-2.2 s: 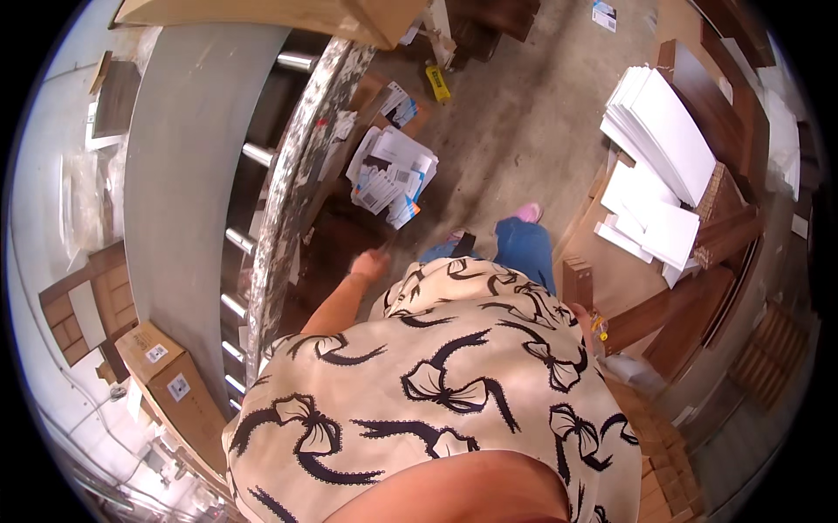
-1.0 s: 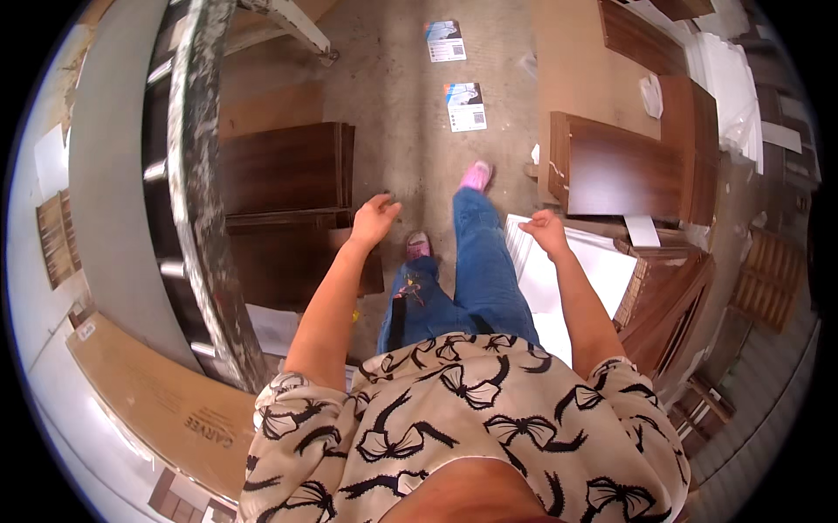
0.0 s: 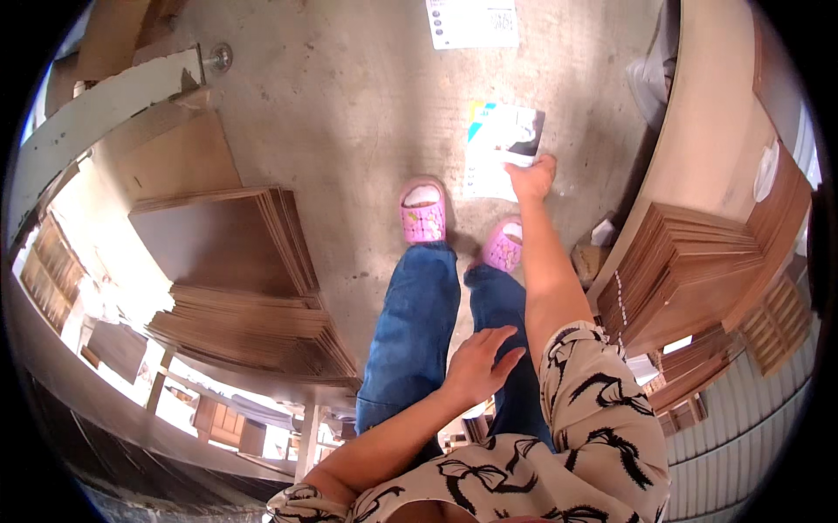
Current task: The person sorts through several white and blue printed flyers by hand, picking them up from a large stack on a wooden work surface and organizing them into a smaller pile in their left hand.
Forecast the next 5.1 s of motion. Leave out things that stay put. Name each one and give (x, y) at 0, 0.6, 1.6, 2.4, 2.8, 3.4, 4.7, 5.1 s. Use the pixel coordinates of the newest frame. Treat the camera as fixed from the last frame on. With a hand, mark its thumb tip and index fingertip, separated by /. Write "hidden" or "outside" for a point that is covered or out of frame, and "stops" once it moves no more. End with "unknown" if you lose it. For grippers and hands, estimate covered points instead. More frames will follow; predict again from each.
bunch of white and blue flyers: hidden hidden hidden (486, 445) (489, 461) (422, 498) (350, 423) (335, 399)
white and blue flyer: (503, 152) (483, 145) (467, 128) hidden hidden hidden hidden hidden
white and blue flyer: (471, 18) (468, 5) (493, 145) hidden hidden hidden hidden hidden
left hand: (519, 352)/(511, 328) (524, 346)/(517, 324) (511, 333)/(512, 325) (386, 470)/(444, 432) (482, 488)/(468, 467) (437, 513)/(432, 502) (355, 427)/(358, 420) (342, 402)/(339, 396)
right hand: (510, 163)/(536, 162) (483, 19)/(527, 9) (496, 163)/(522, 166) (549, 441)/(528, 408) (536, 458)/(532, 428) (410, 507)/(408, 492) (326, 405)/(324, 389) (324, 402)/(322, 395)

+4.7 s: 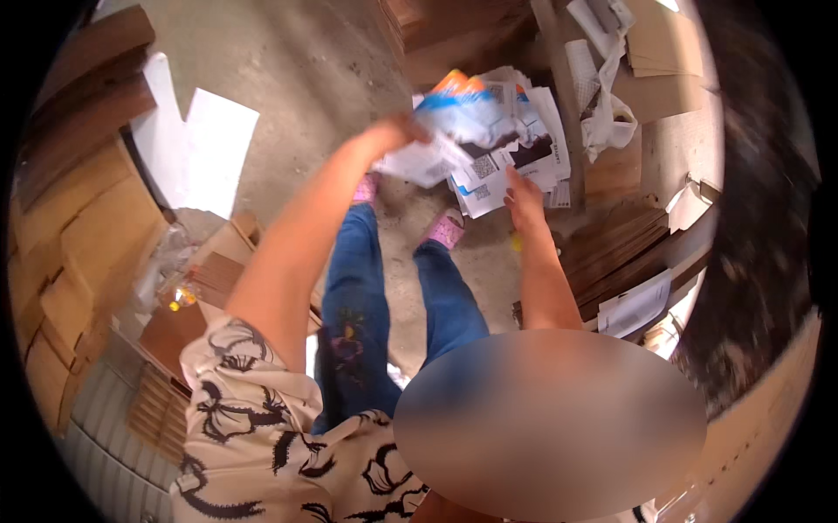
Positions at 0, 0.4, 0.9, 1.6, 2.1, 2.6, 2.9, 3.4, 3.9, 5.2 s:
bunch of white and blue flyers: (443, 133) (479, 133) (484, 137) (373, 291) (369, 312) (372, 302) (383, 301) (503, 430) outside hidden
white instruction manual: hidden hidden hidden (493, 135) (493, 135) (484, 141) (559, 225) stops
left hand: (430, 139)/(421, 131) (462, 122)/(459, 93) (464, 128)/(461, 81) (347, 290)/(354, 272) (347, 314)/(351, 292) (347, 302)/(351, 278) (350, 306)/(357, 277) (414, 424)/(445, 344) unknown
right hand: (507, 168)/(510, 175) (507, 155)/(513, 161) (488, 142)/(490, 138) (402, 284)/(390, 277) (530, 167)/(542, 156) (509, 190)/(515, 178) (501, 219)/(496, 212) (528, 514)/(543, 451) outside/(670, 500) unknown

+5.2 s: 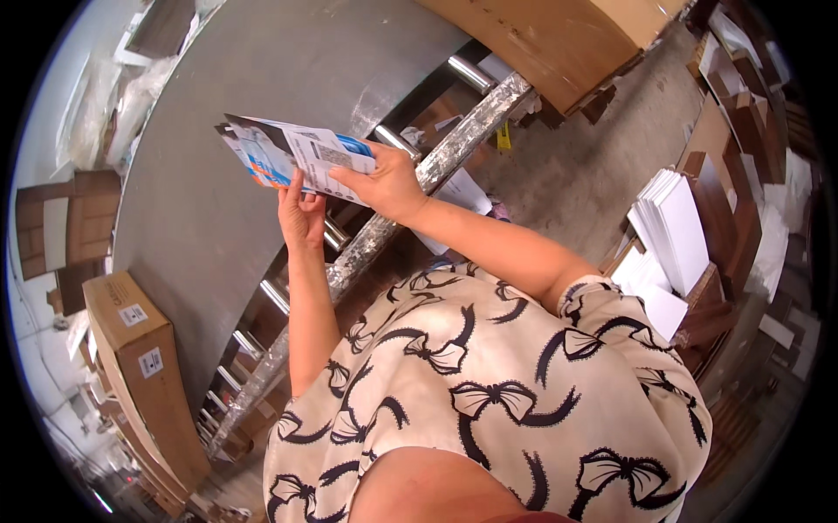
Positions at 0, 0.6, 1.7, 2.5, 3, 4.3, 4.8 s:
bunch of white and blue flyers: (299, 160) (362, 334) (510, 337) (535, 384) (532, 387) (513, 381) (511, 382)
white and blue flyer: hidden hidden (465, 80) (550, 98) (523, 273) (628, 68) (628, 68)
left hand: (297, 174)/(290, 166) (356, 368)/(332, 347) (510, 359)/(502, 350) (536, 423)/(527, 408) (528, 422)/(512, 404) (513, 404)/(497, 397) (517, 392)/(499, 390)
right hand: (338, 171)/(337, 154) (445, 309)/(417, 292) (484, 120)/(496, 102) (576, 121)/(573, 116) (550, 231)/(533, 231) (520, 145)/(505, 140) (529, 335)/(511, 317)

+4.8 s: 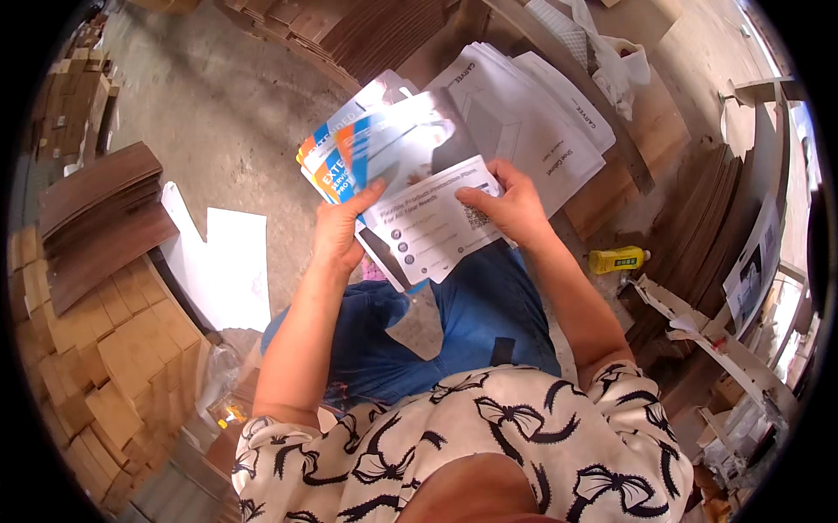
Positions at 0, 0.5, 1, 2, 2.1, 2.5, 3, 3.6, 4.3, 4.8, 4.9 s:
bunch of white and blue flyers: (390, 180) (365, 192) (366, 193) (357, 182) (357, 181) (346, 178) (352, 177) (395, 187) (386, 199) stops
white and blue flyer: (419, 183) (507, 159) (490, 146) (495, 160) (505, 160) outside outside (399, 20) stops
white instruction manual: (513, 128) (513, 128) (491, 141) (491, 158) (502, 158) (444, 17) (379, 20) (383, 27) stops
white and blue flyer: hidden hidden hidden hidden hidden hidden hidden (415, 190) (521, 163) (515, 169) (515, 168)
left hand: (381, 188)/(372, 170) (342, 192)/(336, 177) (344, 197)/(335, 179) (335, 193)/(326, 176) (335, 193)/(326, 176) (329, 196)/(309, 174) (331, 194)/(312, 175) (392, 191)/(378, 175) (371, 195)/(358, 180) stops
right hand: (463, 195)/(473, 176) (547, 156)/(551, 146) (535, 135)/(542, 124) (523, 148)/(546, 111) (537, 153)/(549, 126) outside outside (467, 172)/(472, 143) (550, 152)/(561, 157) (547, 157)/(563, 137) (547, 157)/(560, 136)

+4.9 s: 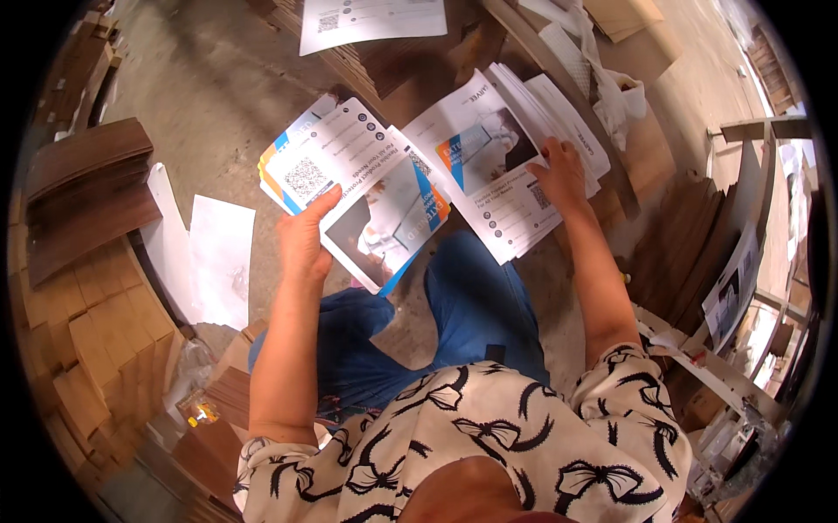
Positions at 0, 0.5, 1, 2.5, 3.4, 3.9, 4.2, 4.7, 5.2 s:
bunch of white and blue flyers: (355, 195) (341, 194) (347, 190) (354, 212) (344, 207) (346, 201) (357, 199) (330, 212) (380, 199)
white and blue flyer: (495, 175) (546, 26) outside hidden hidden hidden hidden hidden hidden
white instruction manual: (484, 163) (505, 30) (380, 27) stops
white and blue flyer: (360, 196) (346, 198) (359, 190) (495, 170) outside outside stops
white instruction manual: hidden (475, 169) (475, 169) (475, 151) outside (384, 22) stops
white and blue flyer: hidden hidden hidden (361, 206) (348, 196) (351, 187) (367, 183) (500, 174) (492, 171)
left hand: (337, 190)/(325, 172) (329, 197)/(316, 180) (334, 192)/(322, 178) (321, 219)/(330, 208) (320, 223)/(325, 204) (323, 214)/(324, 197) (335, 215)/(331, 199) (285, 217)/(298, 200) (348, 204)/(345, 184)
right hand: (530, 168)/(545, 147) (582, 49)/(576, 48) (416, 152)/(422, 144) (529, 161)/(541, 147) outside (392, 99)/(407, 84) (405, 179)/(415, 187) (529, 174)/(539, 171) (524, 157)/(528, 144)

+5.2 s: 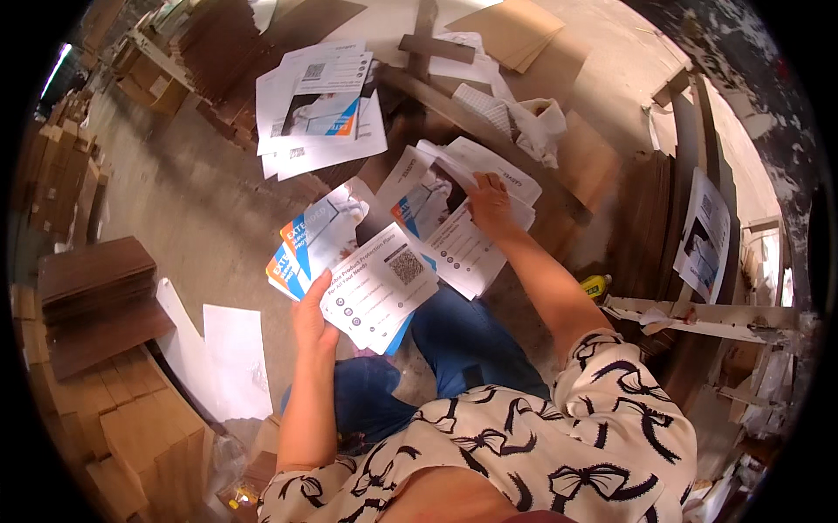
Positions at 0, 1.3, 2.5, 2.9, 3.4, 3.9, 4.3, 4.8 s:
bunch of white and blue flyers: (354, 268) (307, 280) (226, 387) (271, 392) (259, 375) (280, 309) (320, 301) (325, 306)
white and blue flyer: (445, 225) (359, 44) (301, 266) (317, 268) (214, 183) (261, 154) (282, 158) (282, 158)
white instruction manual: (443, 220) (341, 79) (302, 121) stops
white and blue flyer: hidden (312, 266) (227, 377) (273, 380) (261, 367) (286, 298) (333, 292) (382, 271)
left hand: (328, 276)/(324, 263) (297, 290)/(286, 278) (227, 415)/(223, 405) (264, 418)/(257, 411) (258, 397)/(243, 383) (269, 315)/(259, 301) (301, 306)/(293, 292) (323, 302)/(313, 289)
right hand: (468, 205)/(468, 192) (397, 50)/(393, 38) (332, 264)/(332, 251) (343, 269)/(345, 241) (271, 170)/(279, 166) (315, 176)/(330, 165) (372, 262)/(372, 265) (406, 252)/(410, 257)

